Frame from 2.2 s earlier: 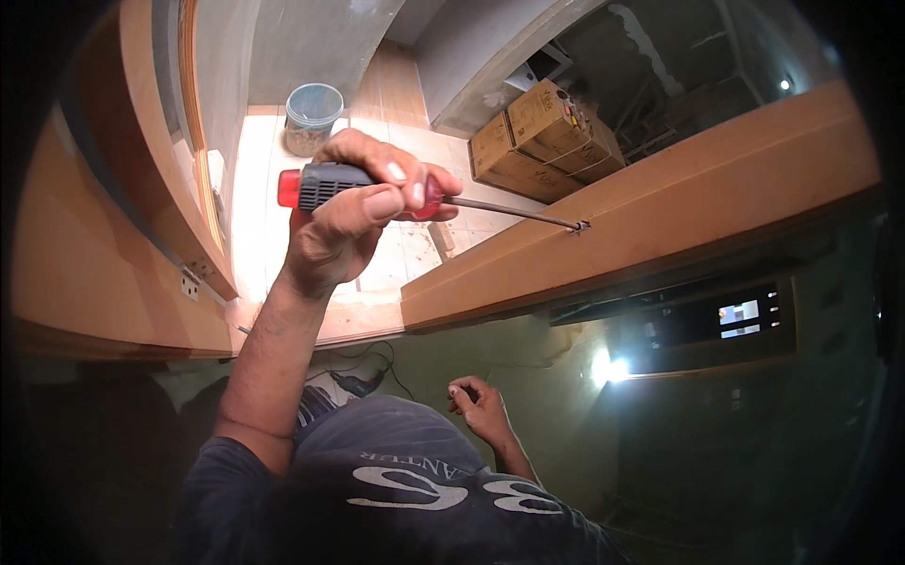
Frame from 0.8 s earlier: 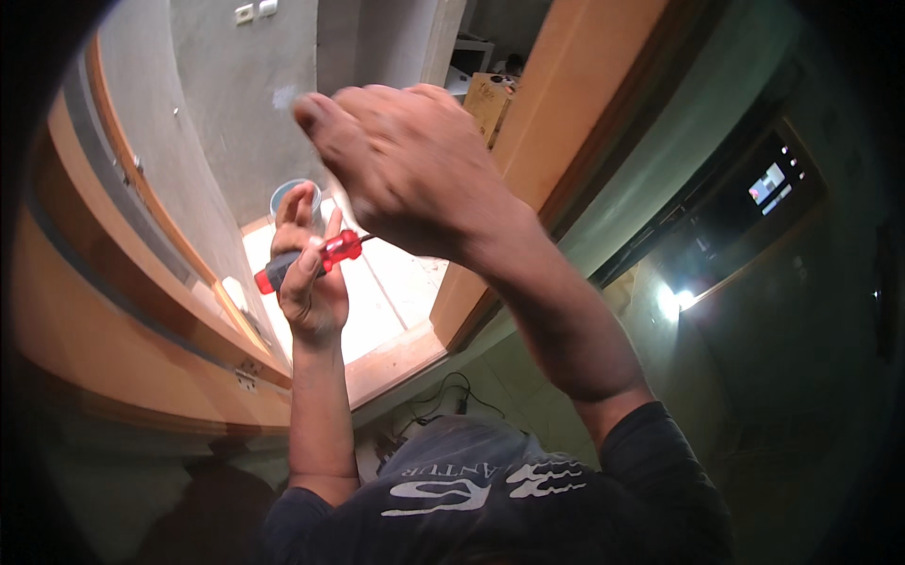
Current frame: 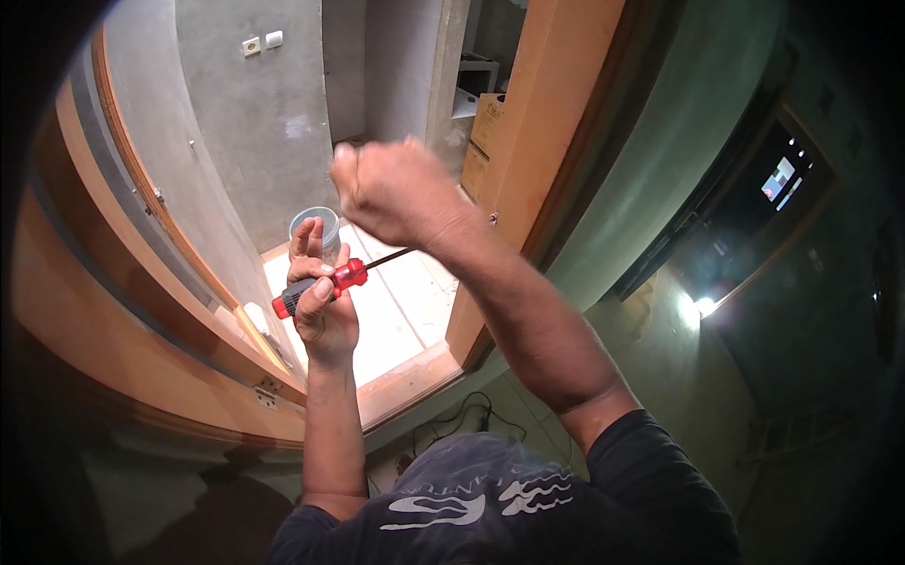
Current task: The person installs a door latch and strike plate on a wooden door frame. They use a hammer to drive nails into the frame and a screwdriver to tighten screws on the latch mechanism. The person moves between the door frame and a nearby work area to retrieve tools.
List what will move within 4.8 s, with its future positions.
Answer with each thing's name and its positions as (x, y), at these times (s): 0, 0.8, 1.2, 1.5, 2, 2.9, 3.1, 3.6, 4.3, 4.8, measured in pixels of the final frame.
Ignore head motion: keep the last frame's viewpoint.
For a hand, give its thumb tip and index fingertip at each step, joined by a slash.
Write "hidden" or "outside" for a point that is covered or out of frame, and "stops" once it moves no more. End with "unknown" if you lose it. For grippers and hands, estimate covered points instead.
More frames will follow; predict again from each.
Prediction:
red and black screwdriver: (353, 273) (346, 265) (347, 369) (510, 378) (601, 378) (593, 417) (589, 400) (598, 384) (601, 390) (600, 398)
wooden door with glass panel: (139, 219) (139, 219) (139, 219) (139, 219) (139, 219) (204, 170) (289, 151) (557, 167) (376, 293) (340, 293)
metal slide bolt latch: (149, 209) (149, 209) (149, 209) (149, 209) (149, 209) (258, 140) (352, 125) (548, 155) (484, 234) (467, 244)
left hand: (322, 288)/(323, 274) (240, 279)/(273, 285) (255, 391)/(291, 384) (478, 431)/(494, 372) (254, 241)/(247, 228) (277, 182)/(272, 173) (331, 184)/(320, 179) (388, 181)/(391, 185) (443, 210)/(456, 218) (460, 222)/(472, 230)
right hand: (351, 188)/(372, 183) (405, 393)/(413, 389) (436, 412)/(413, 358) (545, 327)/(489, 311) (592, 366)/(568, 374) (584, 414)/(570, 421) (577, 400)/(569, 398) (591, 373)/(575, 383) (593, 378)/(576, 391) (591, 388)/(577, 400)

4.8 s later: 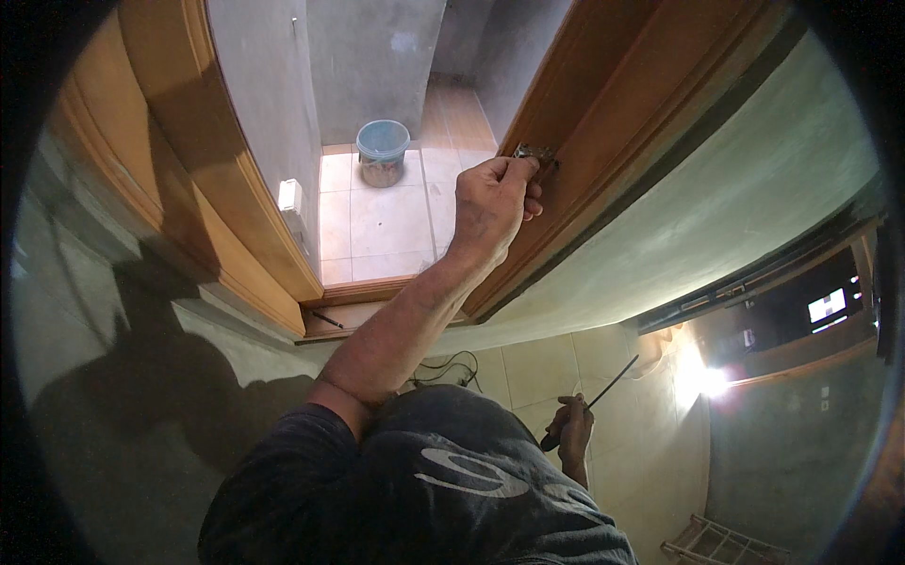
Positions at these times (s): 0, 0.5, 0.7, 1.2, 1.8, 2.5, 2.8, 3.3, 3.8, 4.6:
red and black screwdriver: (584, 410) (578, 414) (573, 416) (568, 409) (571, 396) (576, 391) (572, 399) (571, 394) (550, 392) (518, 407)
wooden door with glass panel: (382, 148) (453, 116) (519, 131) (530, 155) (488, 181) (458, 155) (464, 131) (515, 152) (496, 142) (545, 130)
metal slide bolt latch: (533, 154) (672, 161) (660, 177) (647, 197) (694, 260) (775, 286) (743, 222) (769, 278) (729, 227) (625, 181)
left hand: (530, 162)/(539, 177) (518, 153)/(525, 168) (513, 144)/(519, 155) (512, 162)/(512, 170) (524, 176)/(530, 185) (529, 169)/(538, 176) (527, 163)/(534, 173) (525, 166)/(538, 178) (527, 165)/(531, 178) (515, 160)/(516, 175)
right hand: (580, 395)/(561, 401) (579, 398)/(556, 403) (575, 399)/(552, 404) (568, 395)/(548, 400) (570, 383)/(549, 389) (570, 381)/(551, 388) (567, 389)/(547, 397) (568, 381)/(549, 391) (536, 398)/(539, 398) (519, 420)/(517, 408)

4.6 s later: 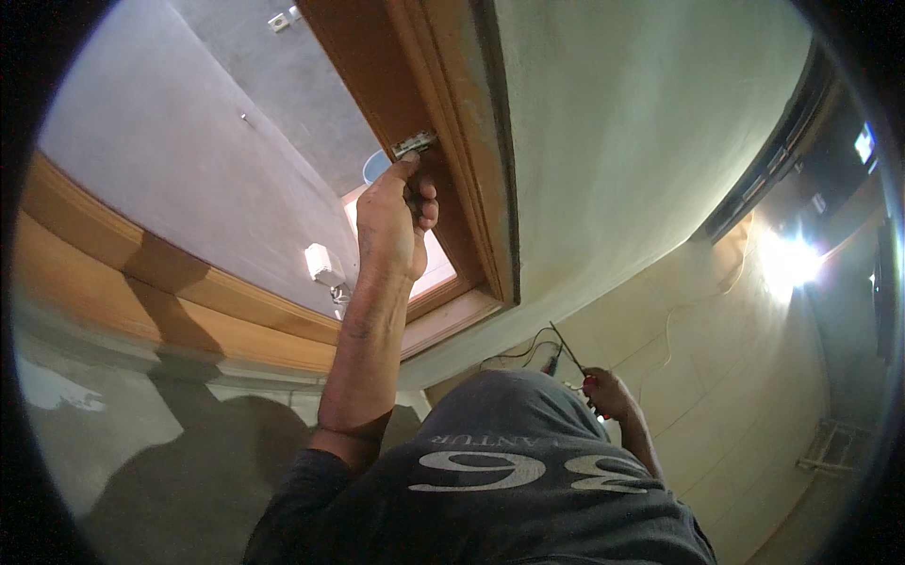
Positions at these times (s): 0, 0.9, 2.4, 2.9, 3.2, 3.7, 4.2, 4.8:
red and black screwdriver: (583, 373) (588, 370) (586, 383) (611, 432) (609, 491) (576, 506) (590, 509) (651, 514)
wooden door with glass panel: (283, 184) (252, 234) (257, 233) (270, 216) (272, 203) (247, 208) (244, 214) (256, 219)
metal slide bolt latch: (413, 144) (424, 148) (432, 146) (373, 91) (317, 102) (266, 117) (244, 135) hidden
left hand: (409, 160)/(419, 171) (432, 154)/(444, 168) (438, 157)/(456, 177) (379, 104)/(394, 104) (315, 96)/(326, 98) (275, 114)/(277, 115) (282, 141)/(282, 145) (524, 397)/(512, 386)
right hand: (586, 387)/(584, 374) (587, 383)/(590, 370) (588, 394)/(593, 384) (612, 438)/(611, 437) (605, 491)/(604, 492) (573, 509)/(575, 507) (590, 512)/(588, 510) (648, 515)/(645, 517)

